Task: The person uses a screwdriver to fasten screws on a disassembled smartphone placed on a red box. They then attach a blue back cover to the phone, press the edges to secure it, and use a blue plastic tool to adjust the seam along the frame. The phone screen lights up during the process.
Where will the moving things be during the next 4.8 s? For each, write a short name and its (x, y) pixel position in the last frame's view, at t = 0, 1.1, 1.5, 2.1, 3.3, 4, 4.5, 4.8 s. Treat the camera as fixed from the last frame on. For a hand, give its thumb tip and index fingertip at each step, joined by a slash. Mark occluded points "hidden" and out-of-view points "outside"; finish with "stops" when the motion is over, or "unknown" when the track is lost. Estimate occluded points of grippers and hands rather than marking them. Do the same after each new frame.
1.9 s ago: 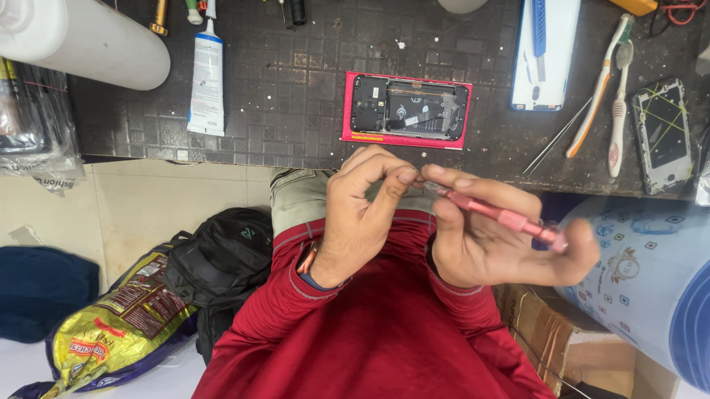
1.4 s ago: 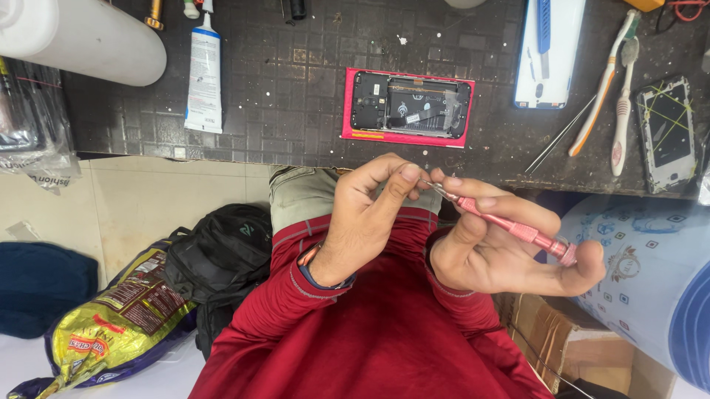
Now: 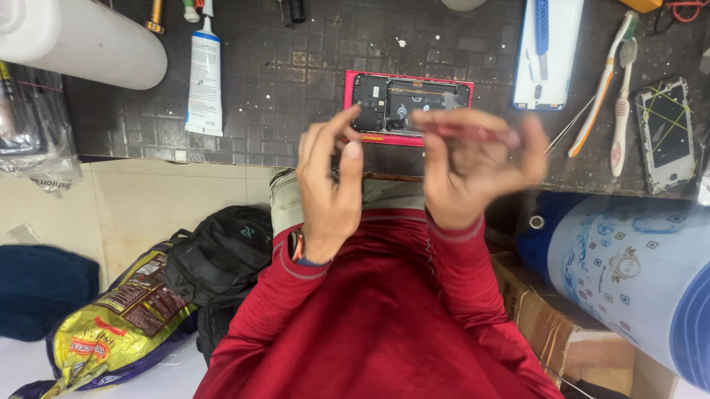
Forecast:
pink metal precision screwdriver: (464, 132) hidden hidden hidden hidden (506, 99) (504, 111) (532, 135)
left hand: (357, 142)/(354, 109) (375, 127)/(353, 95) (377, 128)/(357, 96) (377, 130)/(357, 98) (375, 131)/(355, 100) (369, 58)/(359, 39) (370, 40)/(368, 38) (373, 90)/(383, 84)
right hand: (431, 129)/(530, 119) (378, 102)/(381, 84) (385, 99)/(419, 70) (383, 87)/(409, 59) (377, 105)/(398, 73) (526, 100)/(530, 97) (526, 117)/(534, 100) (501, 133)/(589, 115)

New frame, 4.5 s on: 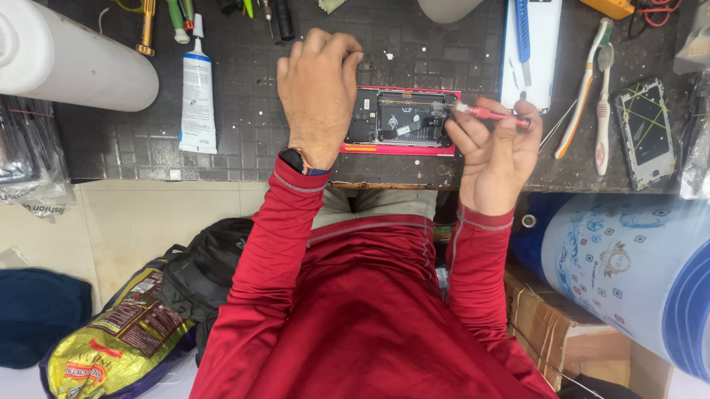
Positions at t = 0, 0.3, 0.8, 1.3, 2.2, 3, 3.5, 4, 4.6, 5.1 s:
pink metal precision screwdriver: (491, 115) (519, 138) (489, 191) (484, 206) (410, 96) (403, 87) (397, 91) (392, 97) (370, 112) hidden
left hand: (358, 51)/(356, 49) (363, 101)/(373, 94) (393, 164)/(408, 160) (395, 168)/(410, 162) (331, 147)/(328, 126) (343, 140)/(342, 111) stops
right hand: (513, 120)/(519, 103) (490, 137)/(572, 117) (441, 166)/(586, 192) (433, 175)/(568, 219) (382, 105)/(449, 60) (370, 108)/(433, 49) (364, 112)/(421, 56) (362, 113)/(414, 58) (362, 118)/(368, 102) (352, 133)/(383, 99)

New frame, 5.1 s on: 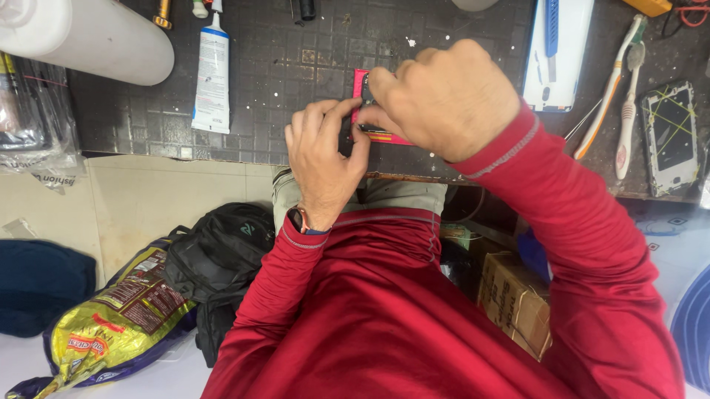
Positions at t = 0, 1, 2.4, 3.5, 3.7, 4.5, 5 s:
pink metal precision screwdriver: hidden hidden (469, 136) (497, 130) (506, 125) (537, 156) (527, 224)
right hand: (366, 121)/(400, 88) (372, 125)/(390, 85) (465, 134)/(490, 135) (508, 137)/(517, 132) (519, 136)/(526, 128) (520, 152)/(599, 136) (474, 198)/(632, 240)

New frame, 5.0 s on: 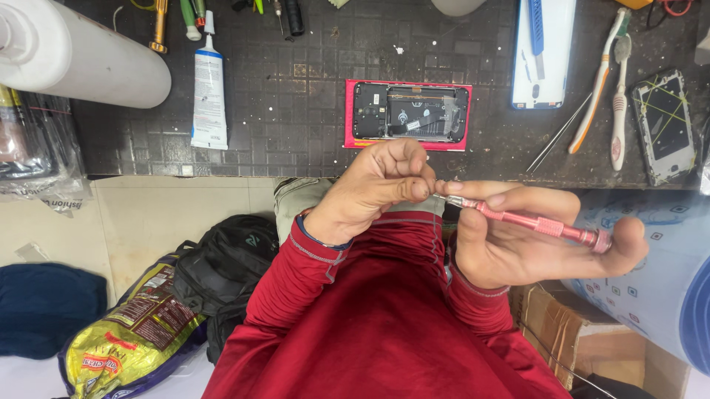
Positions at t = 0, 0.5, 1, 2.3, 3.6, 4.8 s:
pink metal precision screwdriver: (524, 221) (511, 226) (506, 230) (388, 111) hidden hidden
left hand: (425, 187)/(415, 174) (421, 187)/(406, 176) (419, 184)/(401, 175) (363, 146)/(351, 117) stops
right hand: (470, 198)/(628, 231) (458, 200)/(596, 244) (444, 203)/(579, 247) (375, 120)/(405, 86) (364, 118)/(388, 91) (361, 116)/(368, 89)

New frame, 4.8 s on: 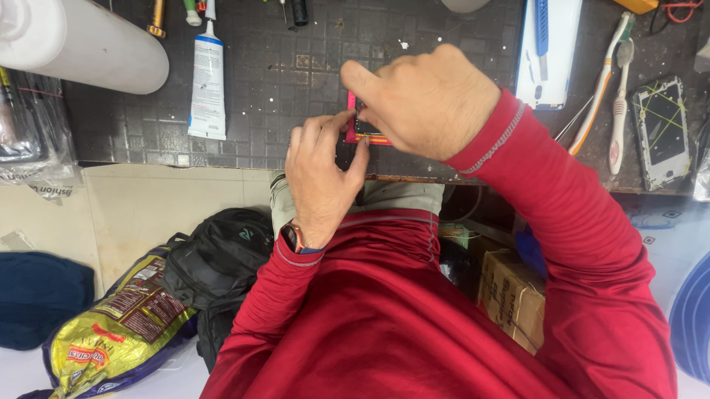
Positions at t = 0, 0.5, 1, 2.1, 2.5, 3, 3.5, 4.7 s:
pink metal precision screwdriver: hidden (415, 109) (514, 141) (522, 137) (541, 137) (539, 141) (477, 202) (463, 217)
left hand: (362, 141)/(350, 111) (358, 136)/(347, 111) (382, 55)/(373, 47) outside (312, 86)/(315, 101) (392, 193)/(399, 200) (393, 187)/(404, 206) (394, 185)/(397, 202)
right hand: (362, 111)/(371, 83) (414, 123)/(432, 95) (530, 141)/(534, 138) (546, 135)/(543, 125) (563, 136)/(572, 116) (516, 137)/(594, 123) (434, 199)/(550, 196) (417, 204)/(521, 228)

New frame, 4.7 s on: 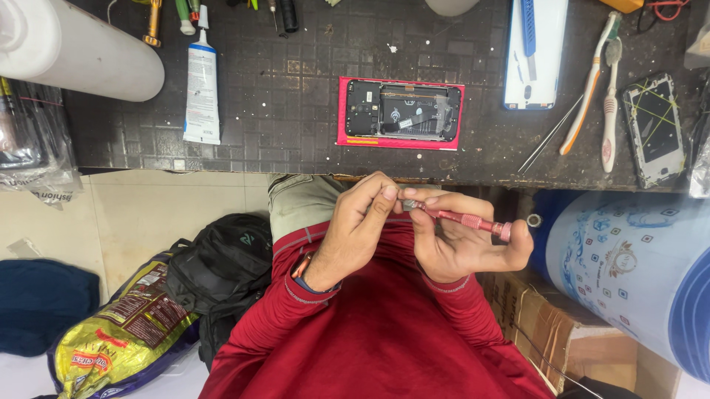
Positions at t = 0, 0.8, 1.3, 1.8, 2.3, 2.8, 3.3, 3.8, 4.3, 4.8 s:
pink metal precision screwdriver: (457, 217) (392, 82) (377, 78) (370, 72) hidden hidden hidden hidden hidden hidden
left hand: (390, 188)/(394, 204) (368, 157)/(350, 125) (374, 155)/(354, 126) (374, 155)/(355, 124) (373, 154)/(354, 124) (370, 153)/(352, 124) (361, 153)/(344, 123) stops
right hand: (412, 206)/(514, 227) (372, 94)/(419, 54) (365, 90)/(387, 53) (357, 83)/(363, 53) (368, 84)/(383, 58) (353, 84)/(380, 58) (346, 79)/(363, 54) (343, 100)/(345, 67) (341, 86)/(349, 57) (345, 77)/(356, 57)

